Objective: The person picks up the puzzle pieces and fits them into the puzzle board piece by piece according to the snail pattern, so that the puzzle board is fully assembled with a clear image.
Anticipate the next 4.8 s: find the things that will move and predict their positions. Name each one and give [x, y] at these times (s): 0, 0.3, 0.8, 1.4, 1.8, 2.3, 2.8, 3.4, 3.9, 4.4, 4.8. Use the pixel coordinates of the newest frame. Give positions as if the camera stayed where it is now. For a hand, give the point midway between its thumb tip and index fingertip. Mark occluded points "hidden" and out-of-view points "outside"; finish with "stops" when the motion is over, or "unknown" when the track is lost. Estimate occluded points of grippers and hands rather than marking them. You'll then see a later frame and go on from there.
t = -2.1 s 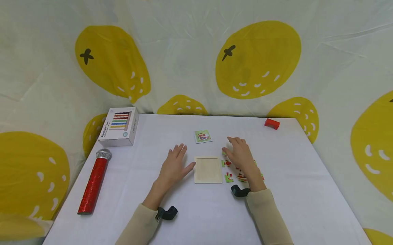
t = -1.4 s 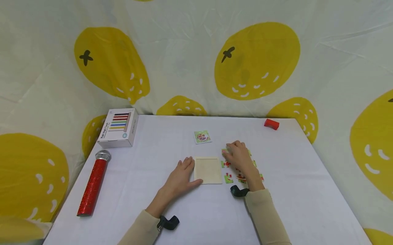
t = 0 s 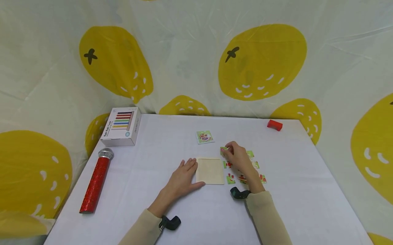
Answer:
green corner puzzle piece with pink mark: [224, 150] [218, 153] [207, 159] [202, 162] stops
right hand: [228, 149] [222, 151] [212, 156] [206, 162] [206, 163] [208, 160] [220, 153] [235, 150] [242, 152] stops

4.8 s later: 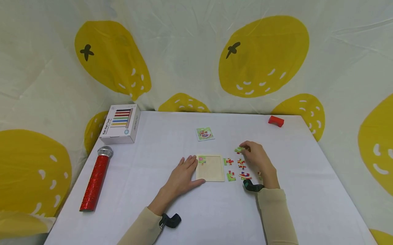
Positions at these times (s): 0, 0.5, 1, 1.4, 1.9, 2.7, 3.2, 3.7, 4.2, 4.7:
green edge puzzle piece with small red marks: [239, 150] [230, 149] [217, 154] [212, 157] [208, 159] stops
right hand: [246, 149] [238, 148] [225, 152] [218, 155] [214, 157] [213, 161] [213, 161] [213, 160] [217, 155] [230, 151]

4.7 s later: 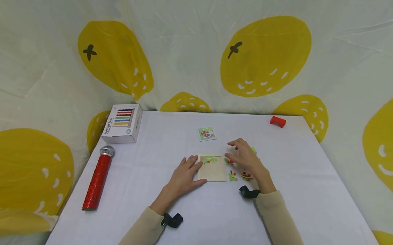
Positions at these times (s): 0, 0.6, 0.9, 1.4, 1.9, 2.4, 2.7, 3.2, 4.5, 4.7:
light green corner puzzle piece: [254, 150] [254, 150] [254, 150] [252, 150] [254, 150] [251, 149] [244, 150] [229, 153] [219, 160] [219, 160]
right hand: [231, 150] [247, 147] [253, 148] [257, 152] [258, 151] [259, 146] [252, 147] [236, 151] [222, 161] [222, 161]

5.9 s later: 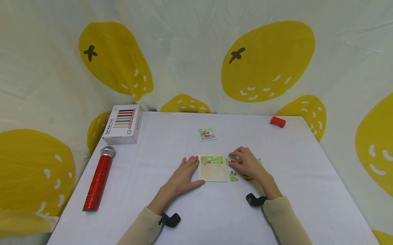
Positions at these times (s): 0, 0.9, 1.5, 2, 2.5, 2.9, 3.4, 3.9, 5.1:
green edge puzzle piece with red snail face: [231, 162] [231, 160] [214, 163] [206, 166] stops
right hand: [233, 161] [237, 160] [220, 163] [211, 165] [211, 168] [210, 168] [210, 168] [213, 167] [243, 164]

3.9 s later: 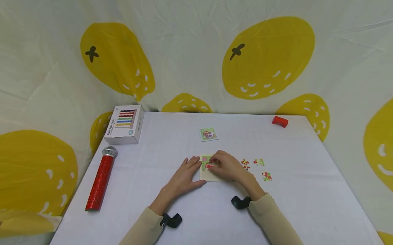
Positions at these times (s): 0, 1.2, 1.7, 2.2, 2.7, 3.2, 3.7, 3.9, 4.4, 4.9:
red multicolored center puzzle piece: [245, 164] [245, 164] [245, 163] [244, 162] [237, 162] [223, 164] [215, 166] stops
right hand: [214, 167] [245, 164] [248, 163] [248, 161] [241, 158] [228, 159] [219, 162] [220, 162] [219, 166] [217, 168]

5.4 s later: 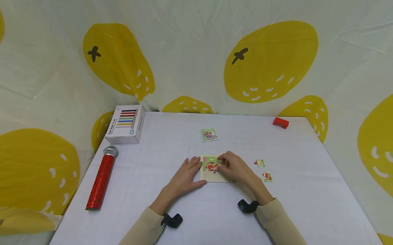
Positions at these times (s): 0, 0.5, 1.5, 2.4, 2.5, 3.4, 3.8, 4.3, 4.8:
green edge puzzle piece with red tab: [260, 163] [260, 163] [260, 163] [259, 162] [258, 161] [231, 164] [222, 167] stops
right hand: [221, 165] [235, 162] [262, 163] [265, 161] [264, 160] [238, 162] [229, 165] [226, 167] [226, 169]

